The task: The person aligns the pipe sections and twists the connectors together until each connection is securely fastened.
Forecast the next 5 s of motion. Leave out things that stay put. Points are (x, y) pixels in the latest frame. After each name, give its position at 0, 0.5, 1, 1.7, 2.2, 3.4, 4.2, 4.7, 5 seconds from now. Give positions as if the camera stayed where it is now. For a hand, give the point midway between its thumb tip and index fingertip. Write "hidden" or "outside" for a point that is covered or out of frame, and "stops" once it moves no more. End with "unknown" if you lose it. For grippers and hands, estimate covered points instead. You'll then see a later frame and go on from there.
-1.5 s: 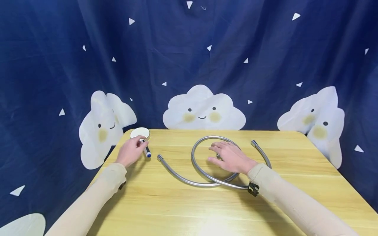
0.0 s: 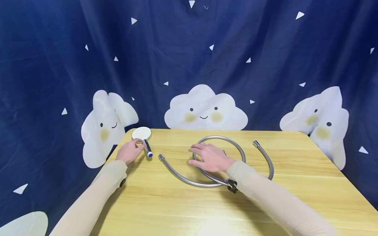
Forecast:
left hand: (142, 143) (144, 144) (146, 143) (147, 144) (147, 145) (149, 147) (147, 145) stops
right hand: (188, 156) (181, 158) (178, 159) (176, 159) (173, 159) (174, 161) (174, 161) (174, 161) (171, 162)

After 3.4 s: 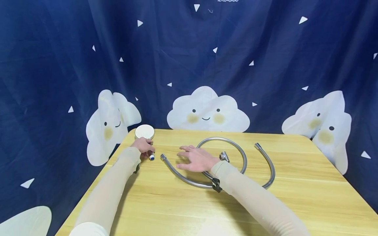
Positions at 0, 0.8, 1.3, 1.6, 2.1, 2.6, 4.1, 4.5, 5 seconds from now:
left hand: (151, 147) (149, 145) (150, 144) (152, 144) (152, 142) (152, 142) (151, 139) stops
right hand: (176, 161) (176, 161) (176, 161) (173, 162) (169, 165) (167, 166) (168, 166) (170, 170) (166, 164)

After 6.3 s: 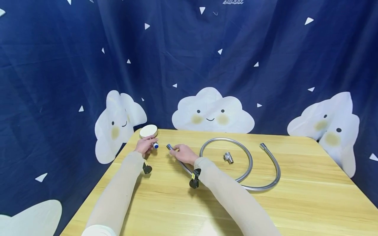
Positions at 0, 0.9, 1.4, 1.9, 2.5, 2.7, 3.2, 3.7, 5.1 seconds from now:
white and chrome shower head: (151, 136) (154, 132) (156, 131) (156, 131) (154, 129) stops
left hand: (155, 137) (158, 135) (161, 135) stops

